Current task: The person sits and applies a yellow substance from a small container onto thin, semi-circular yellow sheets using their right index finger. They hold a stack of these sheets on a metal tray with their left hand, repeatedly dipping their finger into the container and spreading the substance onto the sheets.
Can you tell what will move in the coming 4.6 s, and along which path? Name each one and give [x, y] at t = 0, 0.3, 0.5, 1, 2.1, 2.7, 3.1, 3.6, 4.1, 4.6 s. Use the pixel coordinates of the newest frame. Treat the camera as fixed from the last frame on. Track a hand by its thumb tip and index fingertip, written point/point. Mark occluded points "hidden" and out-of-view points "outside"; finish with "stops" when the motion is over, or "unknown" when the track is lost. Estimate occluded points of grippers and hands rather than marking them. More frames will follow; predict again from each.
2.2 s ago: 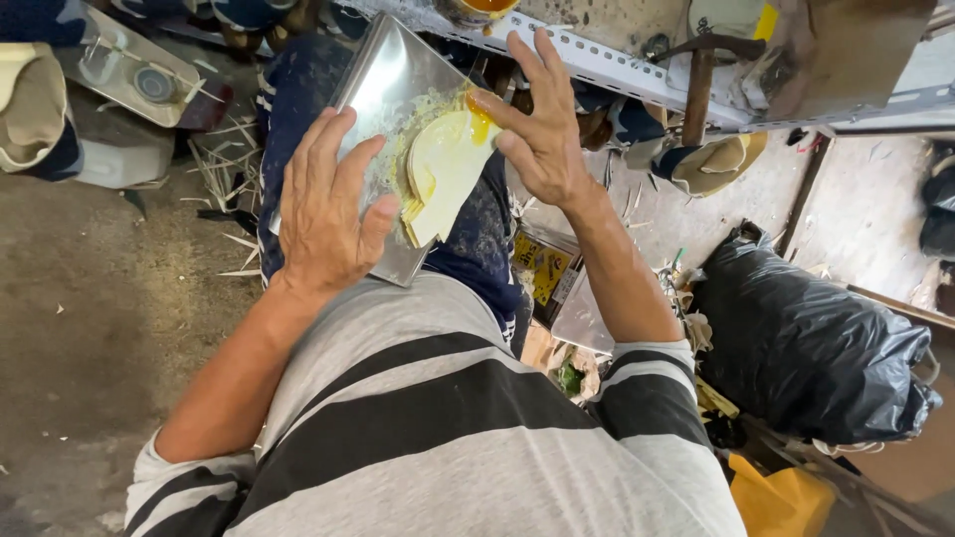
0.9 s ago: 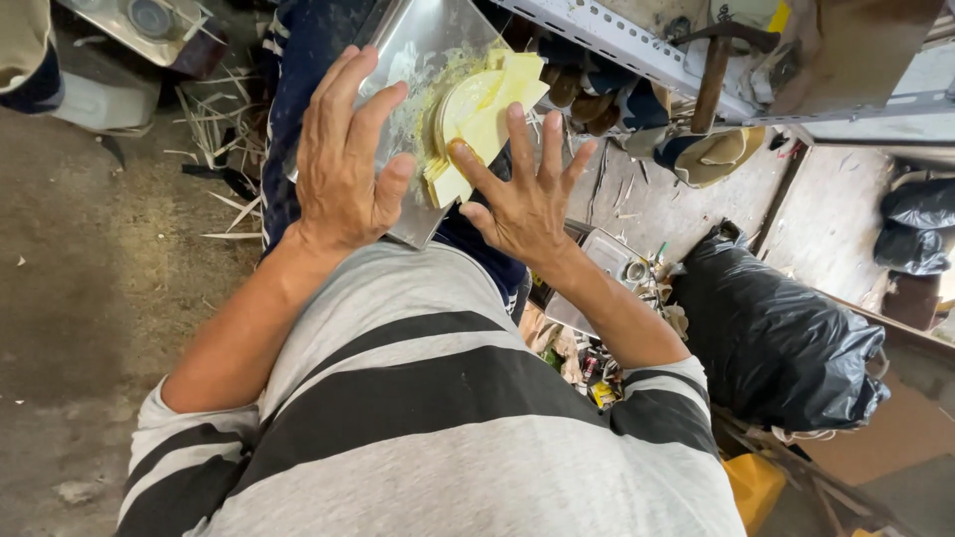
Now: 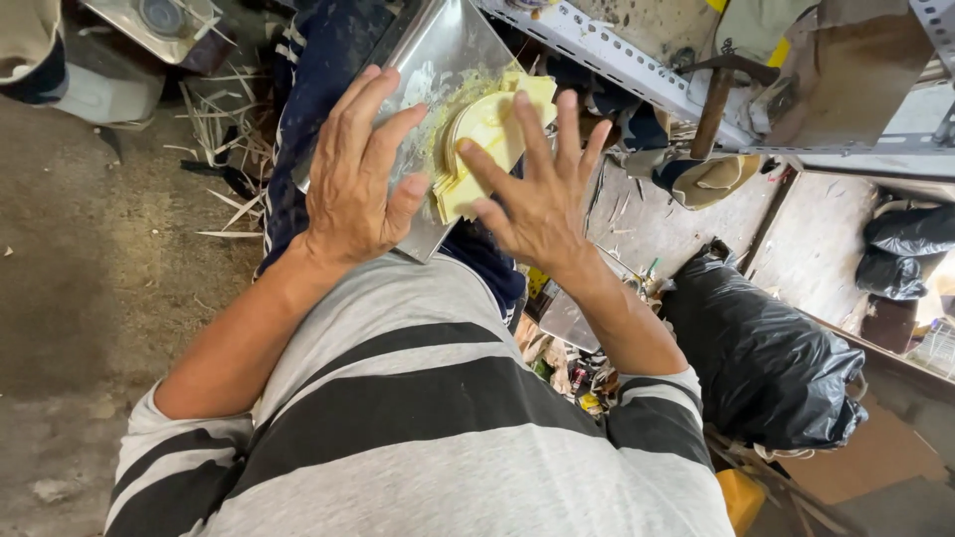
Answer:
shiny metal tray: [424, 116] [426, 115] [426, 114] [432, 125] [413, 128] [420, 125] [442, 124] [433, 127] [430, 124] [401, 115]
stack of semi-circular yellow sheets: [486, 140] [486, 140] [484, 139] [497, 142] [485, 154] [499, 151] [512, 150] [497, 152] [495, 146] [476, 132]
left hand: [418, 184]/[418, 106] [417, 180]/[419, 104] [418, 179]/[419, 104] [420, 180]/[419, 103] [330, 122]/[331, 86] [386, 180]/[337, 75] [424, 208]/[352, 92] [425, 211]/[345, 94] [411, 201]/[337, 87] [376, 173]/[318, 77]
right hand: [469, 202]/[474, 127] [536, 117]/[538, 55] [495, 184]/[506, 111] [457, 281]/[434, 225] unknown

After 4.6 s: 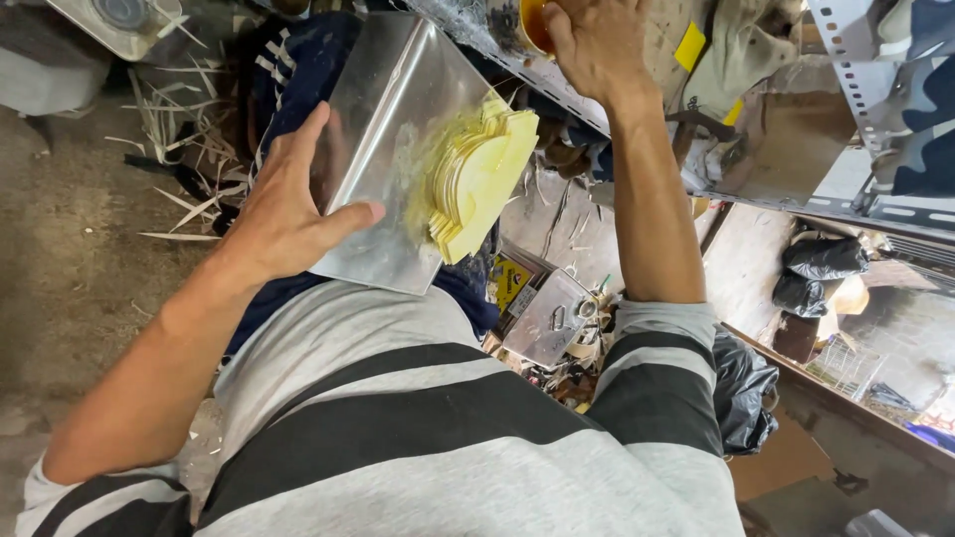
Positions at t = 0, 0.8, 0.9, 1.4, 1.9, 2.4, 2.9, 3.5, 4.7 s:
shiny metal tray: [406, 155] [419, 169] [415, 169] [401, 167] [402, 166] [398, 165] [404, 165] [406, 173] [413, 159]
stack of semi-circular yellow sheets: [479, 179] [483, 196] [468, 191] [466, 189] [470, 188] [469, 183] [476, 192] [470, 208] [469, 179]
left hand: [378, 213]/[321, 107] [395, 218]/[340, 106] [395, 219]/[341, 108] [384, 217]/[331, 108] [385, 216]/[331, 108] [380, 212]/[326, 107] [386, 215]/[331, 104] [389, 229]/[334, 111] [361, 187]/[343, 93]
right hand: [562, 4]/[544, 1] [533, 204]/[508, 169] [482, 217]/[471, 200] [448, 256]/[443, 205] [446, 281]/[456, 230] [430, 272]/[445, 228] [540, 186]/[542, 113] [494, 169]/[484, 168] [571, 173]/[555, 116]

